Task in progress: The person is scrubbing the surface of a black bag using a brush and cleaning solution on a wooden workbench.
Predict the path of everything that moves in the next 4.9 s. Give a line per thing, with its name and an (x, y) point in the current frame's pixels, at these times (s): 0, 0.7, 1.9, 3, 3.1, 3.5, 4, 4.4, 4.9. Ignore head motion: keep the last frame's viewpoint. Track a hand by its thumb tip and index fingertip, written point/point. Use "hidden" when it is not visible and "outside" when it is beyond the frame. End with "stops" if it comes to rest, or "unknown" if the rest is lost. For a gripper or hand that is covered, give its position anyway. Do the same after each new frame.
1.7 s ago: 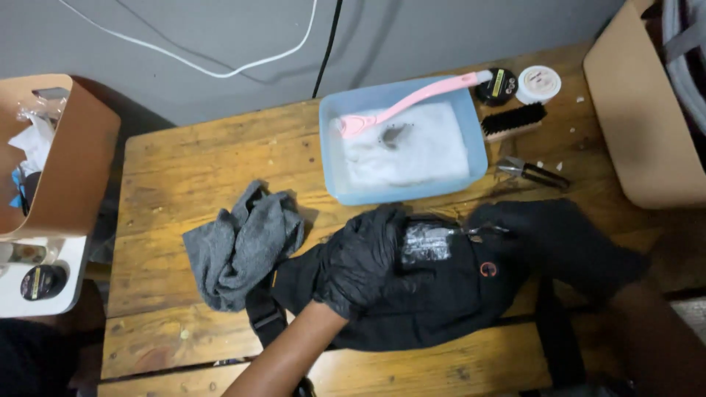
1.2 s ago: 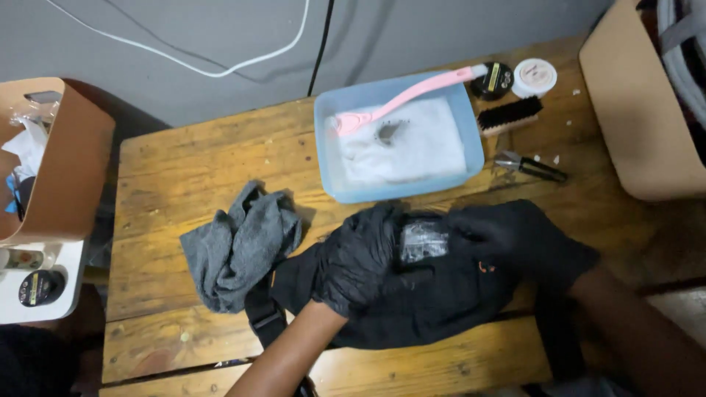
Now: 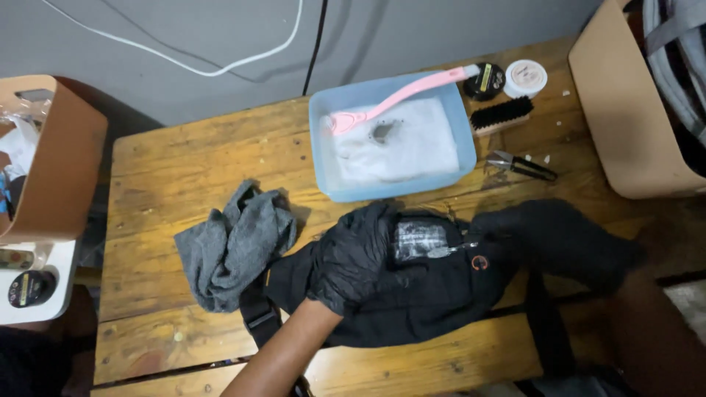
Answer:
small toothbrush with white head: (458, 248) (447, 226) (453, 222) (448, 219) (451, 231) (440, 239) (434, 245) (421, 220) (412, 233)
left hand: (422, 271)/(400, 205) (422, 272)/(398, 204) (421, 271)/(396, 205) (421, 272)/(395, 204) (420, 271)/(393, 202) (420, 273)/(395, 203) (390, 269)/(381, 199) (385, 267)/(388, 208) (370, 239)/(382, 215)
right hand: (484, 245)/(472, 236) (461, 240)/(451, 221) (478, 233)/(465, 230) (468, 232)/(455, 217) (471, 240)/(454, 222) (461, 238)/(443, 224) (445, 246)/(434, 218) (446, 228)/(438, 224) (435, 238)/(422, 231)

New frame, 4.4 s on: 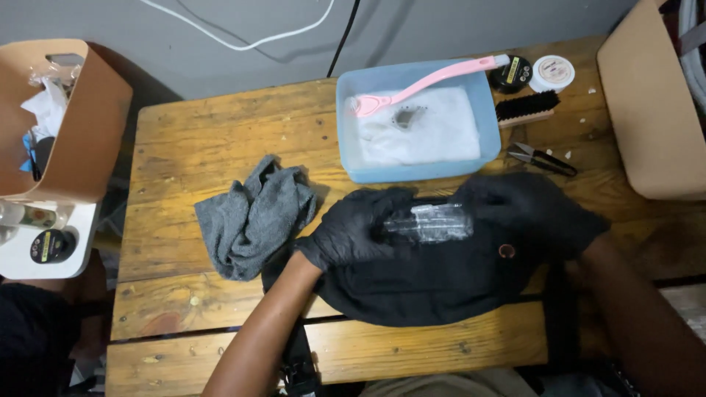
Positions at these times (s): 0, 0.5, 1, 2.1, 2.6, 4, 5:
black waist bag: (428, 265) (425, 274) (419, 271) (424, 273) (425, 269) (437, 279) (426, 281)
grey cloth: (255, 218) (255, 218) (255, 218) (255, 218) (255, 218) (425, 229) (371, 242)
small toothbrush with white head: (443, 206) (434, 218) (432, 216) (439, 216) (467, 217) (455, 190) (436, 214)
left hand: (405, 249)/(412, 192) (392, 221)/(405, 198) (388, 210)/(394, 194) (390, 215)/(393, 203) (382, 215)/(398, 194) (459, 231)/(453, 239) (414, 238)/(403, 242)
right hand: (469, 215)/(460, 211) (458, 224)/(444, 217) (440, 232)/(439, 207) (451, 233)/(444, 202) (484, 228)/(476, 225) (475, 225)/(479, 224) (459, 231)/(456, 216)

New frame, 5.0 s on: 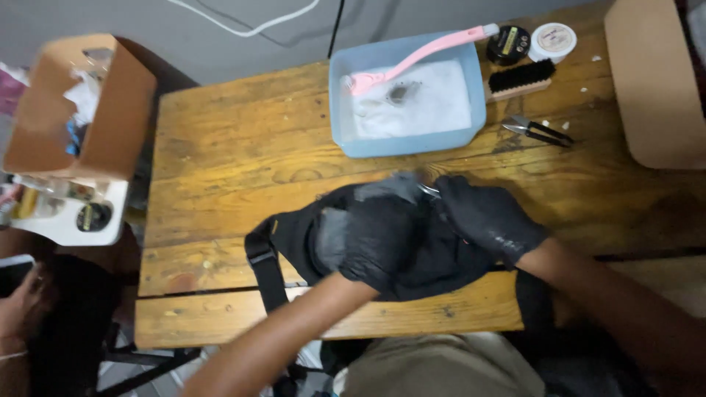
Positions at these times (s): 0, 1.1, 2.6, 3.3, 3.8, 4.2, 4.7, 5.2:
black waist bag: (414, 251) (405, 231) (419, 216) (407, 220) (404, 220) (407, 222) (410, 220) (405, 216)
grey cloth: (364, 215) (269, 181) (252, 190) stops
small toothbrush with white head: (426, 189) (432, 179) (392, 90) (435, 102) (411, 209) (433, 211) (424, 219) (412, 224)
left hand: (401, 210)/(392, 214) (280, 184)/(268, 187) (374, 203)/(354, 179) (352, 200)/(353, 178) (354, 202)/(355, 168) (354, 216)/(354, 162) (354, 224)/(365, 164) (354, 217)/(363, 164)
right hand: (447, 205)/(447, 192) (456, 188)/(459, 181) (409, 85)/(409, 96) (449, 96)/(455, 89) (436, 213)/(423, 202) (470, 208)/(461, 201) (443, 212)/(437, 208) (436, 219)/(433, 217)

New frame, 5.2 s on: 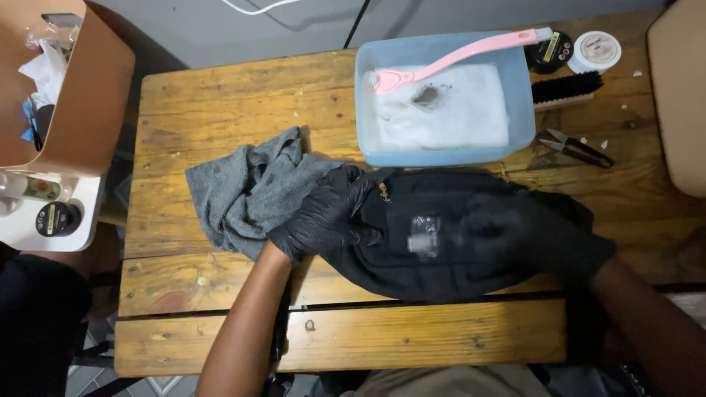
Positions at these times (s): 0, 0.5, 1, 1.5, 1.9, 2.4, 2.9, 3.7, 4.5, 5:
black waist bag: (436, 236) (439, 235) (451, 238) (452, 234) (449, 237) (448, 236) (450, 234) stops
small toothbrush with white head: (439, 241) (439, 223) (454, 252) (449, 250) (430, 223) (423, 224) (429, 226) (425, 262) (455, 241) (449, 218)
left hand: (376, 233)/(389, 174) (385, 228)/(389, 171) (403, 203)/(385, 173) (401, 270)/(398, 173) (395, 257)/(397, 173) (386, 269)/(396, 175) (385, 263)/(394, 175) (387, 272)/(391, 179) (397, 286)/(393, 176) (404, 249)/(394, 176)
right hand: (467, 239)/(462, 235) (455, 232)/(447, 221) (484, 243)/(469, 217) (479, 247)/(475, 240) (455, 271)/(445, 246) (446, 251)/(442, 232) (458, 240)/(442, 232) (447, 268)/(434, 245) (493, 257)/(482, 255) (471, 248)/(460, 238)

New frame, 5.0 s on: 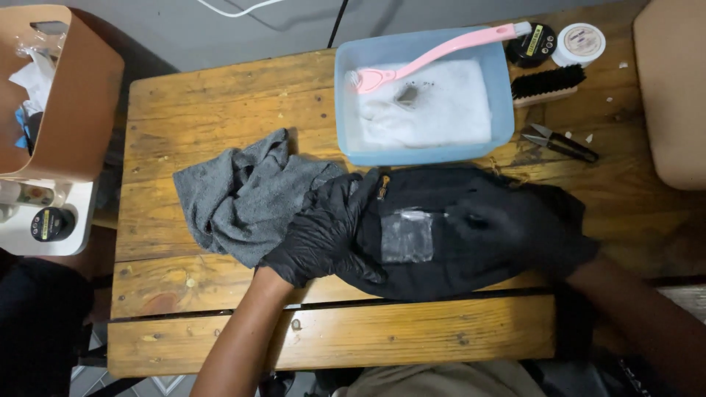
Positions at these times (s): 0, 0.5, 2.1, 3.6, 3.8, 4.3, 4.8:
small toothbrush with white head: (434, 214) (456, 125) (446, 216) (445, 249) (449, 229) (422, 224) (419, 225)
left hand: (387, 246)/(376, 174) (380, 273)/(375, 170) (381, 279)/(372, 174) (379, 269)/(374, 177) (373, 247)/(375, 178) (385, 243)/(372, 171) (374, 259)/(375, 178)
right hand: (455, 243)/(445, 234) (446, 136)/(460, 135) (488, 221)/(478, 218) (483, 274)/(457, 239) (494, 270)/(467, 241) (463, 274)/(442, 262) (463, 265)/(448, 249)

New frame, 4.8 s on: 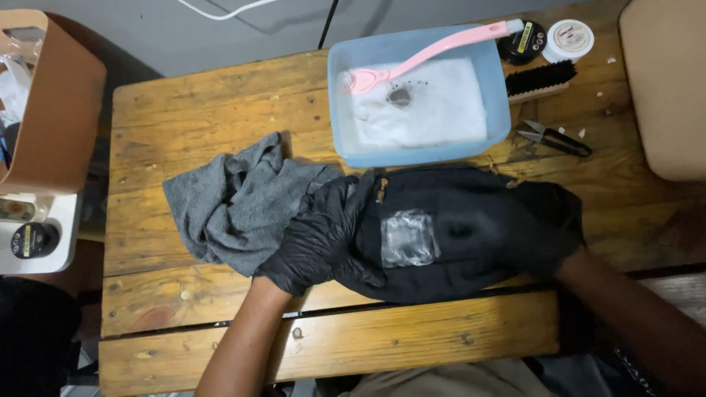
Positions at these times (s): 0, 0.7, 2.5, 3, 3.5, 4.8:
small toothbrush with white head: (419, 223) (440, 222) (446, 227) (444, 227) (418, 227) (446, 239)
left hand: (374, 258)/(374, 176) (383, 250)/(375, 175) (384, 280)/(370, 175) (376, 236)/(375, 176) (377, 243)/(376, 180) (379, 263)/(377, 190)
right hand: (466, 261)/(449, 246) (489, 238)/(475, 229) (481, 226)/(470, 220) (471, 232)/(467, 237) (461, 241)/(448, 227) (483, 230)/(475, 220)

